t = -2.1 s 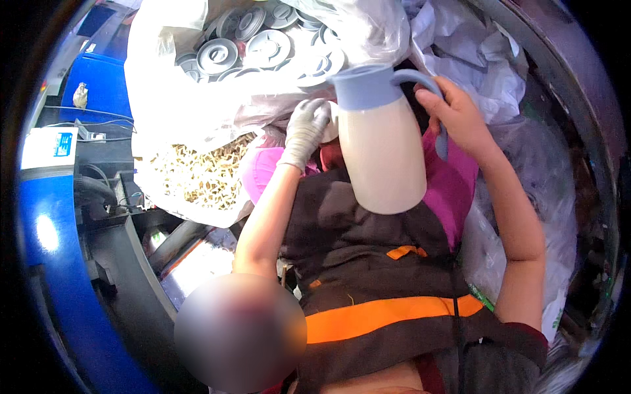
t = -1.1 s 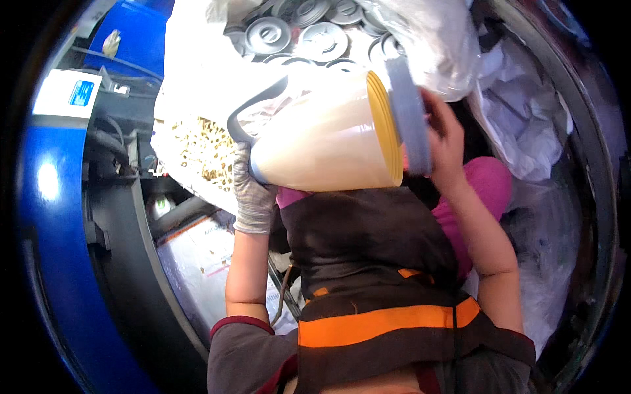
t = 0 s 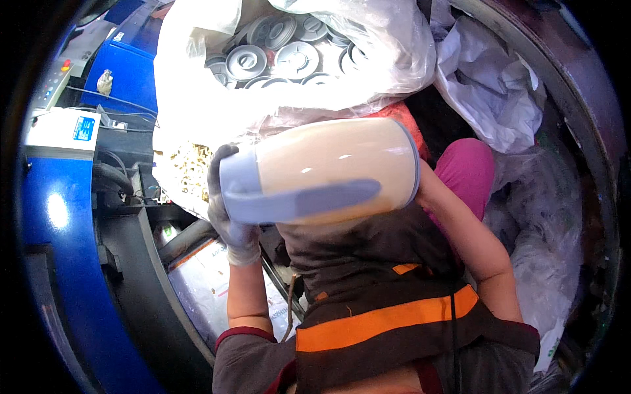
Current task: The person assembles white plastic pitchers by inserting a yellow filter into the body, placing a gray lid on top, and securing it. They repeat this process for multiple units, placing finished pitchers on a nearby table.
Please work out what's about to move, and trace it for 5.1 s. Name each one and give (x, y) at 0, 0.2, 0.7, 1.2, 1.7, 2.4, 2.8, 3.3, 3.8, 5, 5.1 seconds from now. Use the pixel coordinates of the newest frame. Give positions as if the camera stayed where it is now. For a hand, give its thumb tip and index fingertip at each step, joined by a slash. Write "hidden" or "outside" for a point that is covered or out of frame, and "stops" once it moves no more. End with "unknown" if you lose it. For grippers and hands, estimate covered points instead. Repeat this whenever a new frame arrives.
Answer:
cream pitcher with gray handle: (325, 169) (309, 175) (320, 185) (371, 219) hidden hidden hidden hidden hidden hidden hidden
round gray base cap: (413, 163) (389, 169) (403, 180) (420, 273) (575, 106) hidden hidden hidden hidden hidden hidden
gray pitcher top with handle: hidden hidden hidden hidden hidden outside (545, 57) hidden hidden hidden hidden
cream pitcher body: hidden hidden hidden hidden hidden hidden (214, 250) (214, 250) (240, 280) (339, 253) (337, 291)
small cream plastic sprue: hidden hidden hidden hidden hidden hidden hidden hidden (256, 255) (389, 184) (371, 186)
left hand: (229, 192)/(224, 155) (218, 187)/(231, 162) (231, 193)/(238, 162) (299, 155)/(310, 151) (335, 163)/(345, 167) (346, 161)/(353, 169) (344, 162)/(352, 170) (236, 208)/(230, 205) (213, 290)/(222, 292) (330, 247)/(319, 214) (380, 262)/(384, 226)
right hand: (396, 146)/(378, 147) (391, 190)/(386, 144) (399, 167)/(394, 200) (401, 213)/(390, 200) unknown

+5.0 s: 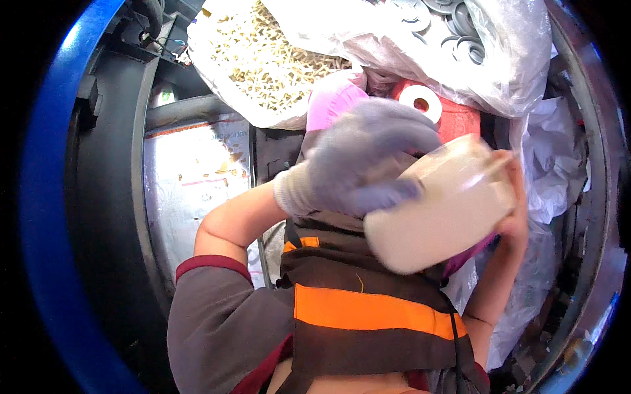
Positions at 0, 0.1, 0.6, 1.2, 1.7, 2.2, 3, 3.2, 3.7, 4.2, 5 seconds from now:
cream pitcher body: (441, 207) (385, 246) (391, 231) (419, 213) (433, 215) (444, 230) (435, 236) (444, 235) (436, 235) (400, 229) (400, 226)
gray pitcher top with handle: hidden hidden hidden hidden hidden hidden hidden hidden (528, 234) (437, 159) (427, 171)
small cream plastic sprue: (485, 171) (468, 162) (404, 135) hidden hidden hidden hidden hidden hidden hidden hidden
left hand: (414, 195)/(426, 154) (428, 235)/(447, 204) (411, 194)/(396, 179) (397, 145)/(400, 153) (400, 150)/(415, 147) (424, 172)/(443, 174) (423, 172)/(435, 177) (430, 169)/(439, 176) (439, 175)/(453, 184) (400, 115)/(429, 145) (390, 120)/(429, 148)
right hand: (493, 216)/(493, 155) (436, 233)/(430, 173) (421, 226)/(437, 209) (515, 197)/(510, 187) (462, 269)/(474, 272) (463, 251)/(468, 258) (476, 239)/(469, 237) (483, 244)/(477, 239) (535, 262)/(542, 255) (479, 179)/(465, 168) (465, 181)/(459, 168)

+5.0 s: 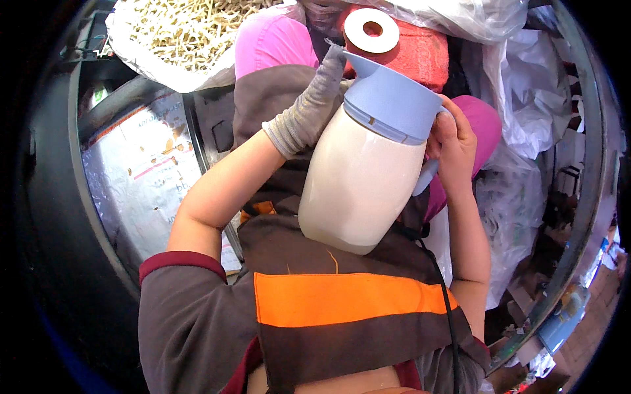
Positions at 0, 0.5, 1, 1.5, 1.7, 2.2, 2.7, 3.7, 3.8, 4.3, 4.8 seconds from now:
cream pitcher body: (361, 179) (363, 188) (360, 193) (388, 184) (439, 110) (417, 34) (406, 47) (382, 48) (388, 47) (415, 59) (448, 73)
gray pitcher top with handle: (391, 102) (402, 110) (396, 112) (446, 128) (535, 97) (457, 4) (412, 18) (380, 6) (394, 1) (423, 9) (463, 16)
white tape roll: (372, 31) (372, 31) (372, 31) (379, 33) (379, 37) (410, 17) outside outside outside outside (385, 22)
left hand: (333, 44)/(390, 76) (376, 110)/(397, 102) (379, 124)/(391, 98) (395, 35)/(396, 20) (391, 48)/(387, 13) unknown
right hand: (441, 113)/(431, 97) (441, 120)/(434, 101) (438, 118)/(428, 102) (494, 138)/(483, 161) (562, 138)/(543, 152) (492, 44)/(476, 44) (452, 64)/(467, 51) (422, 82)/(425, 78) (431, 84)/(440, 77) (461, 80)/(462, 80) (498, 88)/(499, 89)

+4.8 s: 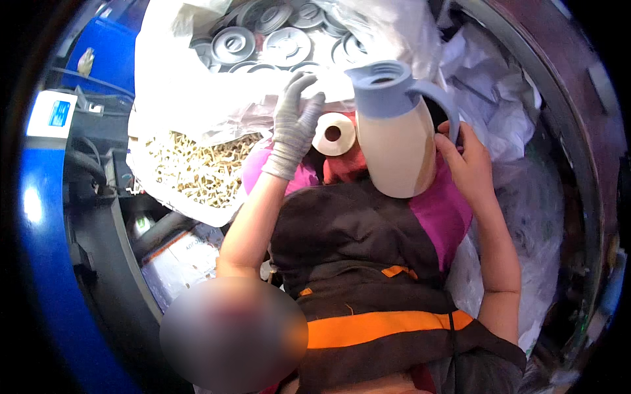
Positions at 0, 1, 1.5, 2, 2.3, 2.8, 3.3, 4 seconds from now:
cream pitcher body: (396, 150) (339, 145) (354, 149) (339, 162) (327, 173) (339, 157) (336, 124) (359, 142)
gray pitcher top with handle: (384, 89) (299, 112) (313, 108) (291, 111) (286, 117) (293, 113) (267, 130) (291, 162)
clear plastic bag of gray caps: (286, 51) (286, 51) (274, 47) (283, 26) (283, 48) stops
round gray base cap: hidden hidden hidden hidden (323, 58) (346, 95) (421, 90) (424, 132)
left hand: (323, 96)/(312, 79) (299, 99)/(307, 98) (311, 87)/(320, 96) (281, 93)/(292, 86) (282, 98)/(299, 94) (286, 91)/(298, 90) (254, 111)/(268, 103) (278, 138)/(296, 133)
right hand: (440, 135)/(446, 131) (202, 34)/(227, 25) outside unknown

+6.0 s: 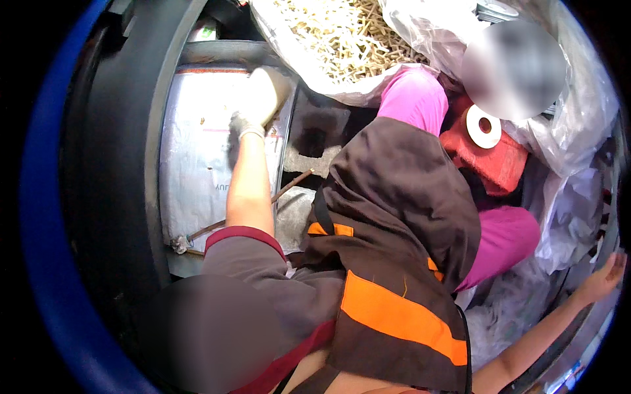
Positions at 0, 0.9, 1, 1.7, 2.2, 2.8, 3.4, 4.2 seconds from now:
cream pitcher body: (263, 96) (488, 219) (490, 241) (443, 236) (437, 233) (436, 237) (464, 256) (444, 250)
gray pitcher top with handle: hidden hidden hidden hidden hidden hidden (525, 249) (481, 199)
left hand: (242, 108)/(244, 110) (518, 202)/(528, 193) (507, 255)/(527, 232) (422, 33)/(401, 5) (480, 178)/(479, 193) (477, 195)/(482, 194) (510, 181)/(500, 217) (477, 169)/(482, 193)

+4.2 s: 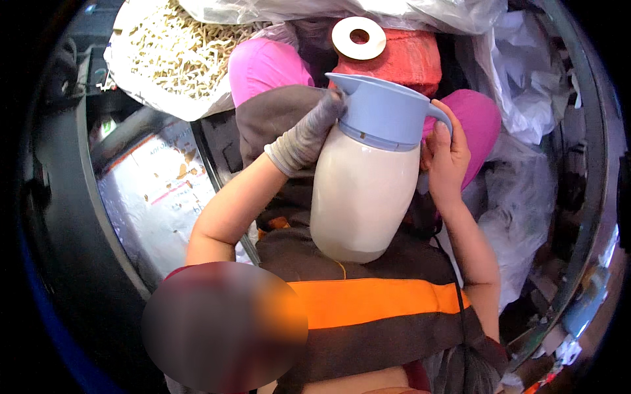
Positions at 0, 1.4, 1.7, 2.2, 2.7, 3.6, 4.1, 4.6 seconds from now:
white tape roll: (358, 38) (356, 25) outside outside outside (351, 31) stops
cream pitcher body: (363, 195) (445, 89) (415, 50) (410, 55) (415, 55) (396, 48) stops
gray pitcher top with handle: (385, 111) (504, 52) (418, 5) (416, 22) (423, 20) (442, 16) stops
left hand: (332, 89)/(384, 104) (371, 19)/outside outside (458, 16)/outside (454, 10)/outside (377, 26)/outside stops
right hand: (437, 124)/(433, 105) (546, 102)/(525, 113) (463, 45)/(455, 33) (450, 64)/(462, 54) (441, 62)/(461, 45) (477, 54)/(475, 41) (479, 50)/(474, 49) (478, 49)/(474, 45)

